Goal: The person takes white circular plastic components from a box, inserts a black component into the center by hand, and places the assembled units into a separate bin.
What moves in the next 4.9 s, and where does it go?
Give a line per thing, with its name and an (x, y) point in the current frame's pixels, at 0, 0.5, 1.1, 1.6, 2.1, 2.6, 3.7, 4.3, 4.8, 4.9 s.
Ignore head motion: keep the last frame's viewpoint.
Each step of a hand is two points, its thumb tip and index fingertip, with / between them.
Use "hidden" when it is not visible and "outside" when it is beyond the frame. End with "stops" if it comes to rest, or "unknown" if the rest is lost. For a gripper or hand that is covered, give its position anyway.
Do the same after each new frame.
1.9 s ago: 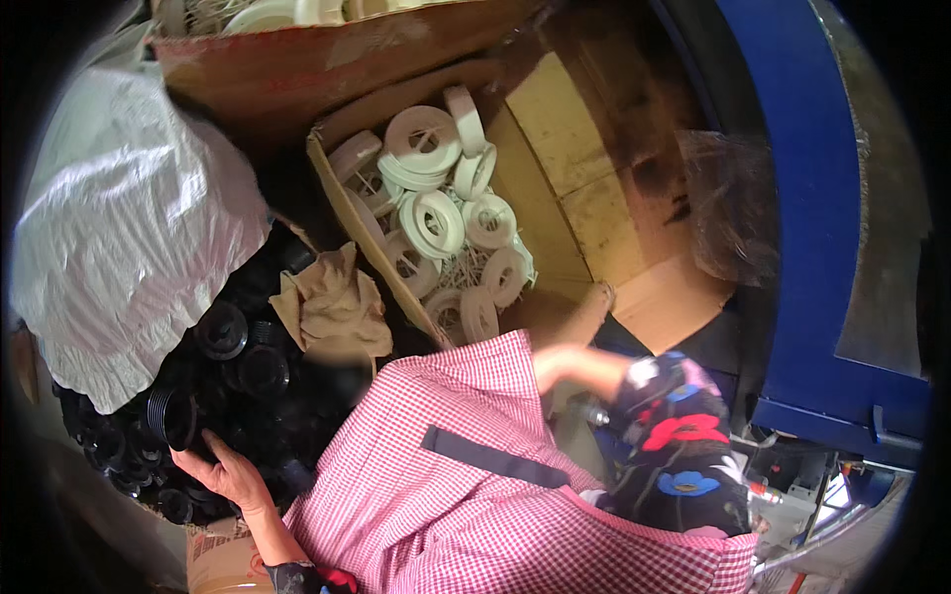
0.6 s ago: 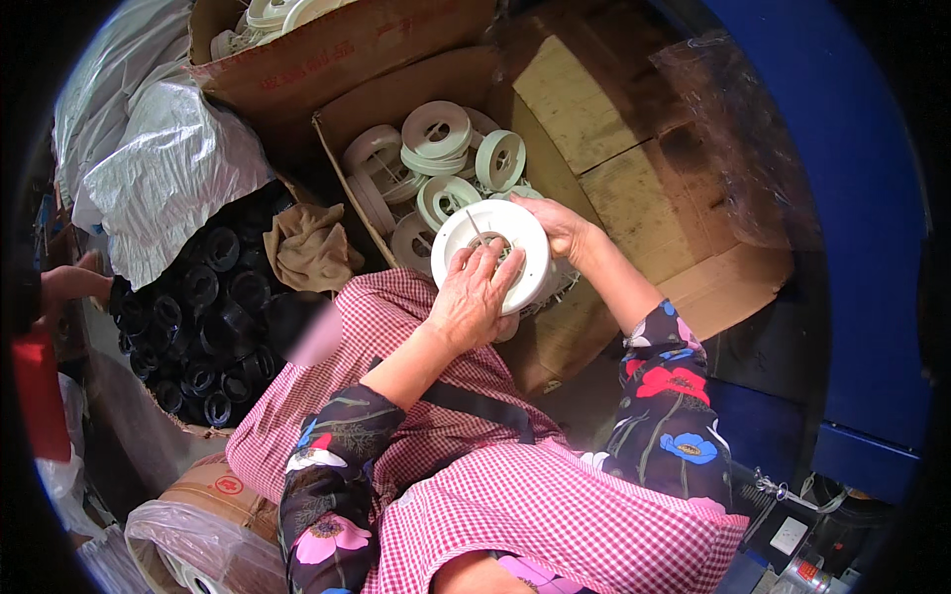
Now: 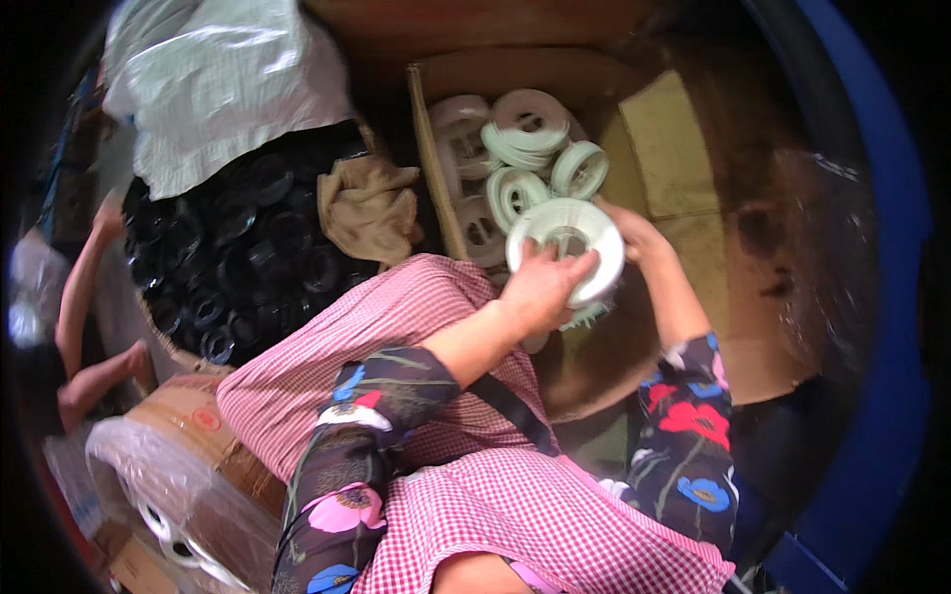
white plastic wheel: (565, 251) (191, 217) (217, 263) stops
white plastic wheel: (529, 119) (550, 127) (566, 132) (538, 250) (544, 278) (169, 268) (188, 258) stops
white plastic wheel: (580, 171) (580, 171) (580, 171) (580, 171) (580, 171) (602, 182) (539, 205) (143, 172) (304, 249) (330, 254)
white plastic wheel: (567, 129) (567, 129) (567, 129) (567, 129) (567, 129) (567, 129) (567, 129) (567, 129) (570, 129) (584, 143)
thin white plastic sprue: hidden hidden hidden hidden hidden hidden (485, 173) (604, 173) hidden hidden
left hand: (567, 305)/(593, 254) (229, 235)/(185, 208) (531, 302)/(537, 258) (548, 320)/(572, 247) (539, 352)/(570, 286) (169, 251)/(153, 243) (563, 256)/(533, 195) (121, 199)/(121, 181) (315, 307)/(305, 252) (309, 294)/(304, 247)
right hand: (591, 197)/(571, 209) (555, 162)/(553, 161) (551, 145)/(557, 141) (566, 187)/(542, 193) (564, 205)/(573, 205) (601, 171)/(607, 178) (564, 225)/(538, 214) (611, 229)/(597, 234) (564, 148)/(580, 141) (576, 148)/(589, 144)

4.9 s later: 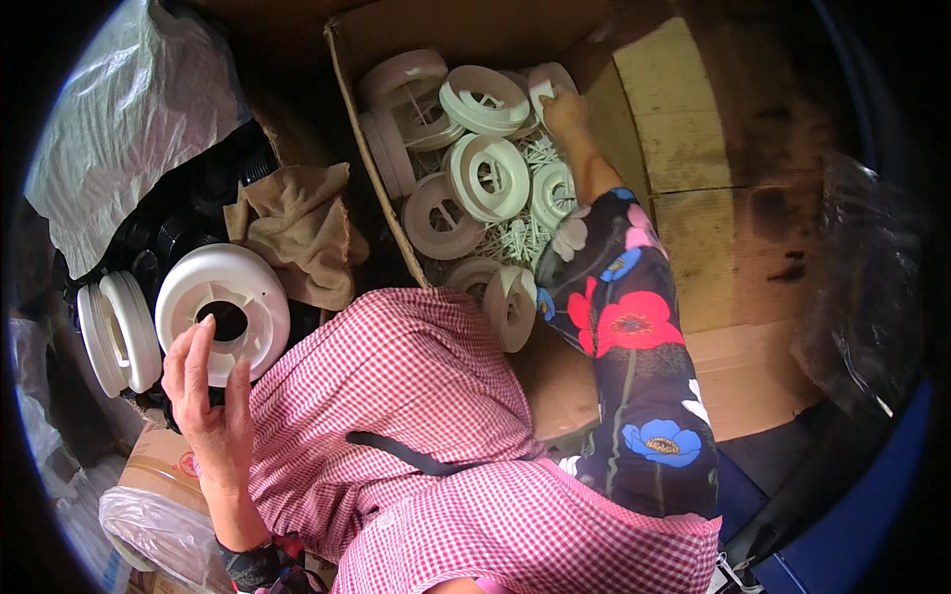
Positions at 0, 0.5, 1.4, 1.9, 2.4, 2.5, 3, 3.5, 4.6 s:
white plastic wheel: (551, 89) (472, 202) (122, 236) (144, 254) stops
white plastic wheel: (484, 99) (486, 94) (487, 89) (495, 123) (490, 219) (487, 222) (471, 200) (44, 263) (100, 281)
white plastic wheel: (489, 177) (489, 177) (489, 177) (489, 177) (489, 177) (489, 177) (489, 177) (493, 159) (520, 217)
thin white plastic sprue: hidden hidden hidden (474, 107) (440, 194) (439, 201) hidden hidden hidden
left hand: (236, 366)/(209, 322) (517, 320)/(528, 235) (176, 265)/(130, 211) (446, 299)/(450, 237) (508, 289)/(534, 249) (507, 293)/(530, 245) (512, 270)/(466, 195) (56, 281)/(44, 257) (541, 302)/(559, 253)
right hand: (541, 94)/(556, 89) (541, 128)/(504, 141) (480, 117)/(490, 99) (564, 58)/(539, 61) (541, 141)/(512, 153) (536, 143)/(509, 156) (477, 221)/(466, 198) (519, 196)/(537, 177) (578, 172)/(547, 173)

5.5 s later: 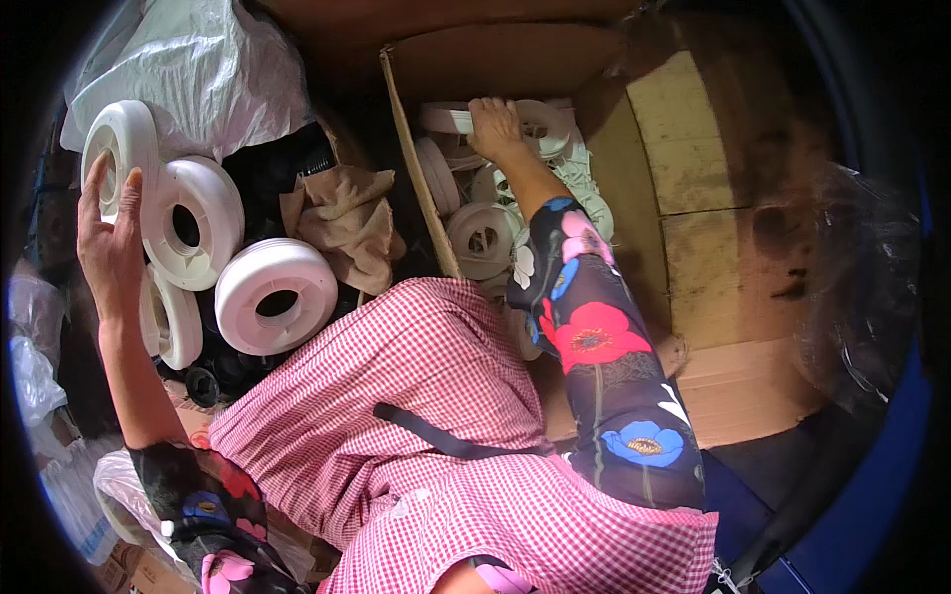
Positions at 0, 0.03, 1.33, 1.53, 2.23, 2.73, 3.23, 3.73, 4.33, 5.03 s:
white plastic wheel: (455, 119) (462, 117) (607, 312) (599, 308) (562, 226) (529, 247) (548, 250) (325, 214) (81, 220) (72, 218)
white plastic wheel: hidden hidden (516, 239) (516, 239) hidden hidden hidden hidden (498, 184) (572, 225)
left hand: (142, 176)/(116, 152) (152, 180)/(123, 150) (604, 302)/(566, 213) (616, 308)/(569, 212) (471, 223)/(497, 219) (527, 284)/(525, 238) (497, 310)/(512, 288) (266, 323)/(197, 242) (74, 271)/(87, 268) (484, 227)/(525, 237)
right hand: (473, 131)/(478, 105) (477, 132)/(485, 107) (617, 228)/(597, 237) (618, 230)/(596, 240) (634, 195)/(619, 184) (578, 209)/(537, 211) (595, 224)/(565, 168) (496, 244)/(511, 103) (509, 188)/(540, 168) (623, 234)/(655, 213)

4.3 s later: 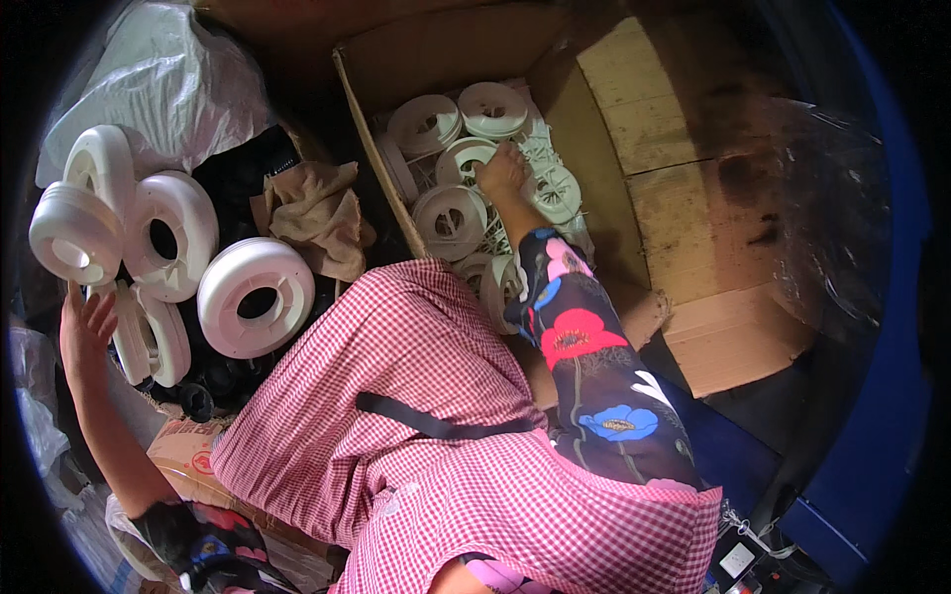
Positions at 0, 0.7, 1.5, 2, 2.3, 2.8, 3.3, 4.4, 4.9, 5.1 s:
white plastic wheel: (470, 165) (533, 186) (527, 199) (556, 189) (533, 185) (471, 206) (460, 227) (270, 455) (291, 474) (311, 494)
black threaded insert: hidden hidden hidden hidden hidden hidden (223, 368) (210, 474) (276, 552) (255, 566)
thin white plastic sprue: hidden (552, 129) (591, 203) hidden hidden hidden hidden hidden hidden hidden
left hand: (74, 280)/(84, 279) (453, 195)/(492, 202) (500, 190)/(520, 179) (388, 192)/(403, 166) (478, 235)/(480, 202) (445, 200)/(459, 191) (239, 357)/(226, 352) (224, 491)/(217, 491) (258, 579)/(247, 525) (269, 575)/(279, 534)
right hand: (480, 168)/(508, 147) (583, 193)/(608, 170) (515, 275)/(520, 213) (614, 137)/(557, 146) (594, 127)/(530, 141) (468, 205)/(456, 195) (483, 304)/(454, 226) (264, 569)/(237, 497) outside outside

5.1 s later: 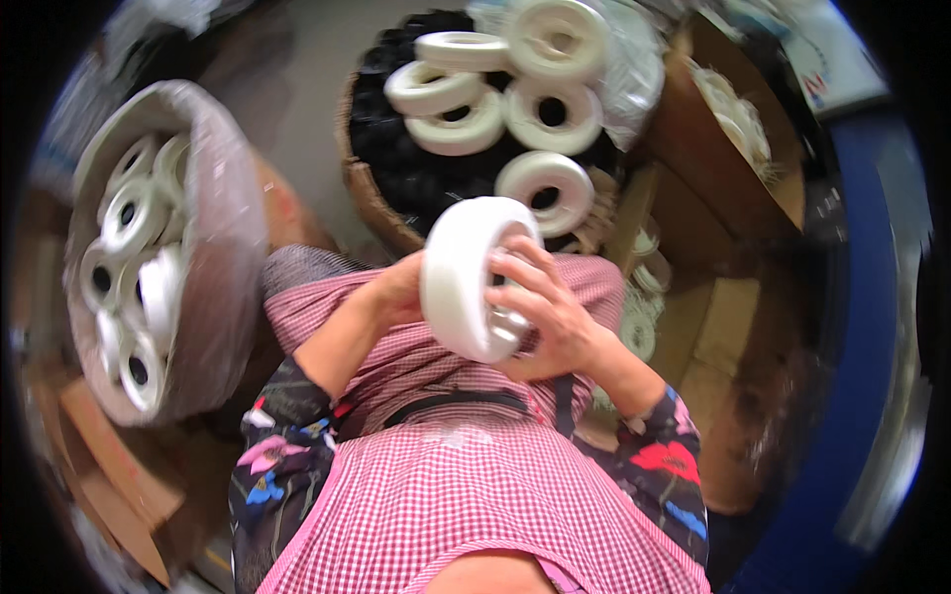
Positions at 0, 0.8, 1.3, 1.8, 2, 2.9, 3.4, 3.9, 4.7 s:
white plastic wheel: (544, 195) (544, 195) (544, 195) (543, 209) (546, 210) (497, 243) (508, 248) (488, 268) (459, 266)
white plastic wheel: (480, 278) (482, 301) (256, 169) (138, 289) stops
black threaded insert: (484, 240) (355, 186) (266, 156) hidden hidden hidden hidden hidden hidden
black threaded insert: hidden hidden hidden hidden (407, 181) (477, 228) (465, 231) (454, 238) (435, 250)
left hand: (465, 258)/(494, 255) (479, 292)/(488, 272) (223, 213)/(247, 157) (430, 201)/(405, 178) (422, 195)/(410, 179) (474, 251)/(473, 238) (478, 251)/(480, 210) (482, 238)/(503, 240) (445, 276)/(452, 221)
right hand: (503, 352)/(493, 297) (503, 337)/(503, 286) (505, 239)/(514, 238) (495, 237)/(533, 212) (505, 241)/(544, 210) (537, 240)/(497, 223) (526, 309)/(513, 231) (500, 328)/(501, 289) (488, 264)/(461, 287)

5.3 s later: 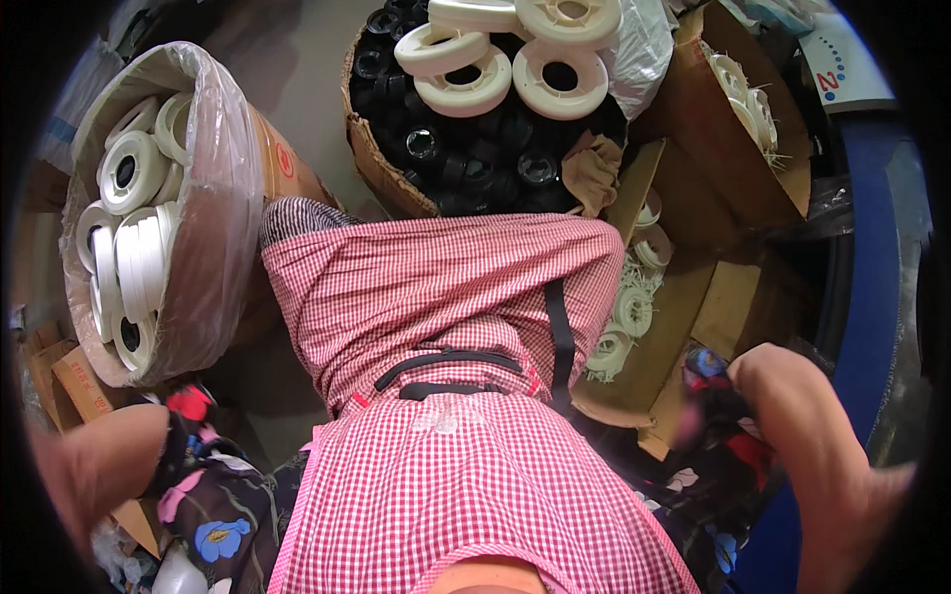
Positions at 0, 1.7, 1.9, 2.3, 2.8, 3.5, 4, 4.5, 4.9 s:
white plastic wheel: (569, 13) (569, 13) (569, 13) (569, 13) (596, 7) (517, 213) (489, 234) (443, 190) (84, 195)
black threaded insert: hidden hidden hidden (457, 173) (445, 152) (487, 210) hidden hidden hidden
left hand: (152, 297)/(120, 216) (344, 496)/(409, 439) unknown

